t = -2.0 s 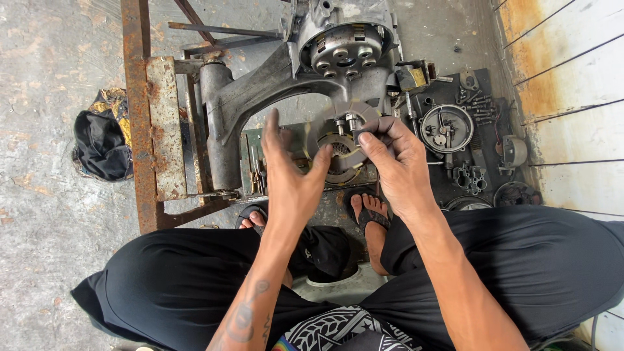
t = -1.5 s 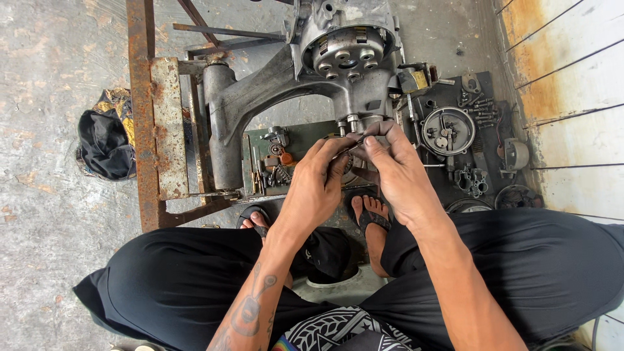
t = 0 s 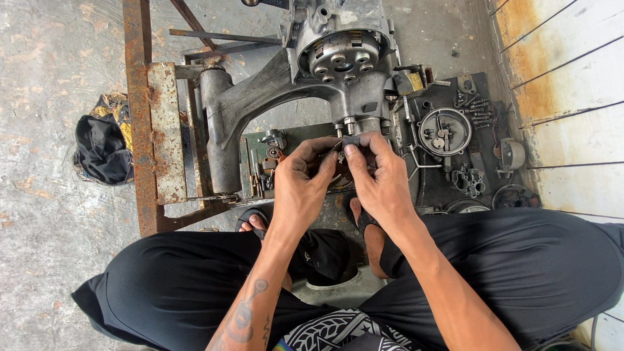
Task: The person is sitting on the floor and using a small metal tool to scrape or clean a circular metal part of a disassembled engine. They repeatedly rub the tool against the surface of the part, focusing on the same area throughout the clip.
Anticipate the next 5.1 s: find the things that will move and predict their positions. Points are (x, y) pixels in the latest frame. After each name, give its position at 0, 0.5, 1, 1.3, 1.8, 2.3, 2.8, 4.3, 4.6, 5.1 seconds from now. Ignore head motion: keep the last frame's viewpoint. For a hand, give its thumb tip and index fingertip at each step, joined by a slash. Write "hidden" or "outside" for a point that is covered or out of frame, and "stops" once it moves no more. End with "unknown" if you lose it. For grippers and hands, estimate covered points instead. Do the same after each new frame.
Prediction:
thin metal clutch plate ring: (332, 156) (329, 160) (335, 154) (335, 152) (328, 154) (326, 158) (328, 153) (332, 157) (350, 156) (363, 163)
small dark piece of sandpaper: (350, 142) (348, 145) (363, 137) (359, 137) (352, 142) (351, 146) (361, 141) (350, 147) (394, 130) (417, 125)
left hand: (335, 155)/(338, 144) (336, 156)/(339, 143) (332, 155)/(340, 143) (332, 150)/(337, 142) (333, 153)/(335, 145) (335, 151)/(338, 148) (334, 150)/(333, 147) (337, 154)/(339, 154) (349, 157)/(347, 149) (360, 164)/(362, 153)
right hand: (352, 150)/(348, 154) (345, 144)/(341, 149) (362, 141)/(351, 153) (358, 140)/(358, 141) (357, 140)/(357, 133) (353, 144)/(348, 138) (360, 139)/(357, 134) (352, 146)/(345, 146) (399, 131)/(391, 129) (422, 123)/(415, 118)

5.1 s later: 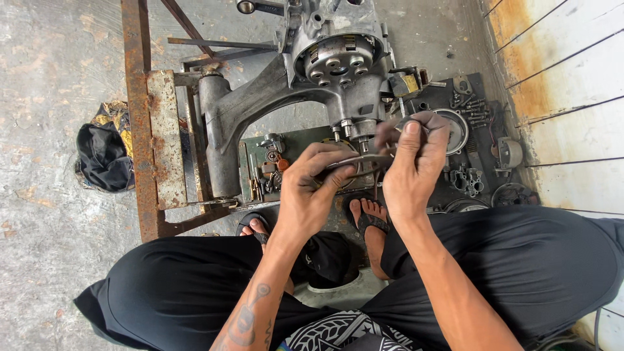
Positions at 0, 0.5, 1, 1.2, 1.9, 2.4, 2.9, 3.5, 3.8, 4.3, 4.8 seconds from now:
thin metal clutch plate ring: (357, 164) (331, 155) stops
small dark piece of sandpaper: (409, 126) (356, 139) (353, 144) (361, 140) (354, 144) (355, 141) (358, 141) (356, 142) (353, 145) (349, 144) (356, 142)
left hand: (354, 165)/(356, 155) (335, 155)/(336, 144) (338, 156)/(340, 148) (337, 154)/(340, 145) (337, 153)/(340, 145) (338, 153)/(340, 143) (338, 153)/(341, 143) (340, 155)/(341, 149) (338, 155)/(340, 146) stops
right hand: (414, 123)/(407, 119) (356, 142)/(353, 135) (353, 143)/(348, 142) (362, 138)/(355, 134) (355, 142)/(350, 141) (358, 143)/(352, 138) (358, 141)/(354, 137) (359, 141)/(355, 137) (356, 143)/(349, 140) (354, 145)/(348, 141) (356, 142)/(354, 137)

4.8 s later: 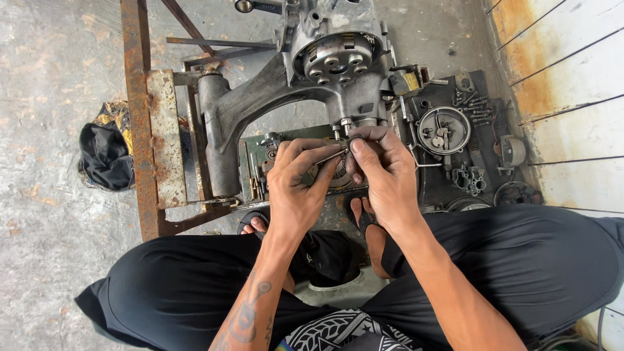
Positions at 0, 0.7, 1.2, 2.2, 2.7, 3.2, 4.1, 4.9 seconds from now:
small dark piece of sandpaper: (354, 142) (372, 132) (346, 145) (337, 151) (349, 141) (348, 144) (348, 145) (364, 134)
left hand: (339, 155)/(338, 144) (334, 151)/(337, 142) (331, 156)/(328, 154) (330, 159)/(324, 162) (331, 160)/(329, 157) (332, 160)/(327, 153) (333, 159)/(323, 156) (333, 157)/(328, 149)
right hand: (354, 142)/(352, 137) (374, 135)/(368, 128) (349, 147)/(348, 138) (341, 155)/(340, 146) (348, 143)/(349, 135) (350, 148)/(349, 139) (351, 147)/(349, 139) (370, 137)/(363, 129)

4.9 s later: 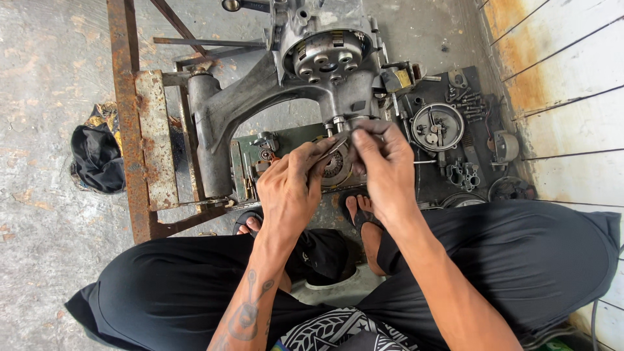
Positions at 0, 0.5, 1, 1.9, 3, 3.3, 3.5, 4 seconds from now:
thin metal clutch plate ring: (329, 151) (322, 148) (315, 155) (317, 161) stops
small dark piece of sandpaper: (356, 133) (353, 140) (339, 146) (333, 150) (348, 141) (337, 145) stops
right hand: (361, 135)/(355, 127) (356, 137)/(344, 127) (342, 147)/(338, 135) (336, 149)/(330, 141) (355, 141)/(347, 133) (339, 145)/(335, 136) (340, 145)/(334, 138) (340, 146)/(330, 140)

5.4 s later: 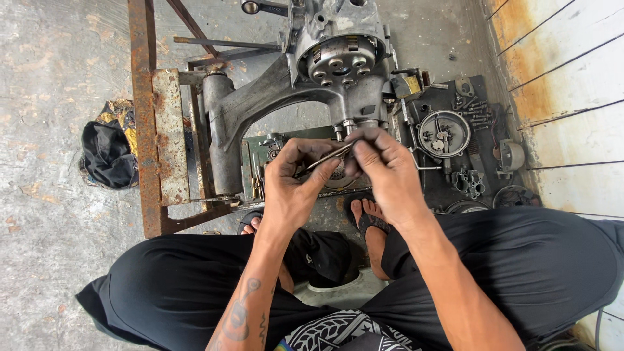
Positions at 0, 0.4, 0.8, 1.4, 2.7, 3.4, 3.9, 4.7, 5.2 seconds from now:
small dark piece of sandpaper: (357, 144) (368, 138) (358, 141) (348, 150) (351, 144) (351, 144) (355, 142) (348, 147) (346, 149)
right hand: (359, 146)/(346, 139) (372, 141)/(370, 127) (361, 144)/(357, 131) (353, 154)/(349, 141) (357, 147)/(349, 135) (356, 145)/(350, 134) (360, 142)/(356, 130) (353, 148)/(350, 136) (351, 151)/(347, 139)

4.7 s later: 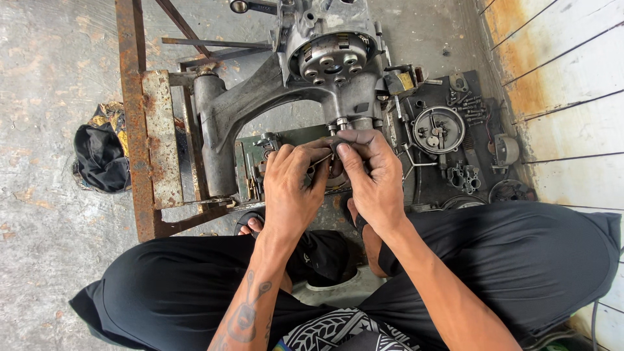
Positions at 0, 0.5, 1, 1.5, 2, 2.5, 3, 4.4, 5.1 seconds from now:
small dark piece of sandpaper: (339, 144) (338, 146) (344, 140) (346, 140) (338, 145) (353, 137) (359, 130) (348, 137) (348, 139)
right hand: (345, 145)/(341, 134) (343, 149)/(338, 137) (349, 142)/(346, 131) (351, 143)/(345, 132) (344, 146)/(337, 136) (355, 140)/(353, 125) (362, 138)/(357, 121) (351, 141)/(345, 127) (353, 142)/(347, 128)

